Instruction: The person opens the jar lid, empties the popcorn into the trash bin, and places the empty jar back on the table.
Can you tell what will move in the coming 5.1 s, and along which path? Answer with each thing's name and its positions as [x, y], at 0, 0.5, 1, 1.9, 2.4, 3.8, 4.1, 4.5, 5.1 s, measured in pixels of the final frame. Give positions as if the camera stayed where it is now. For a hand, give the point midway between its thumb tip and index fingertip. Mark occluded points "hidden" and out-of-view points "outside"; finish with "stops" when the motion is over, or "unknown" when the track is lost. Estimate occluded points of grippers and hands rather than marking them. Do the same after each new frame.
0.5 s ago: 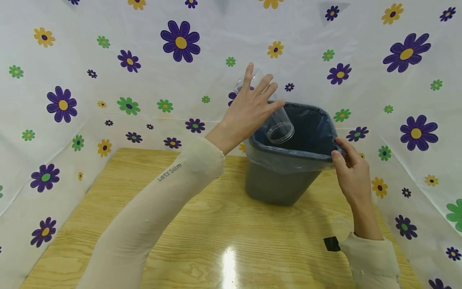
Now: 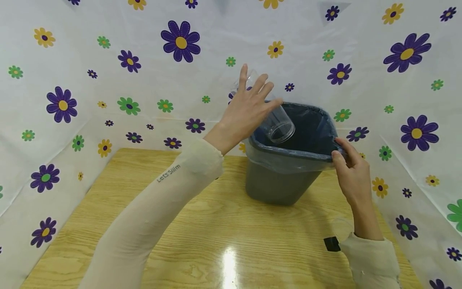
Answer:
clear plastic jar: [264, 109] [273, 113] [269, 113] [259, 106] [245, 107] [211, 141] [208, 154] [204, 173] [201, 192]
left hand: [270, 108] [265, 107] [262, 113] [248, 113] [235, 115] [211, 149] [208, 160] [205, 176] [203, 192]

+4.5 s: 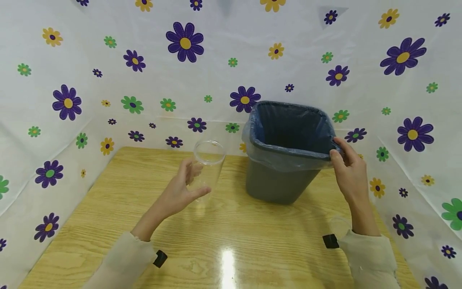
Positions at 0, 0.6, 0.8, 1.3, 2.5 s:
clear plastic jar: [206, 170] [203, 189] [205, 195] [208, 205] [206, 211]
left hand: [207, 173] [204, 189] [206, 196] [209, 206] [211, 212]

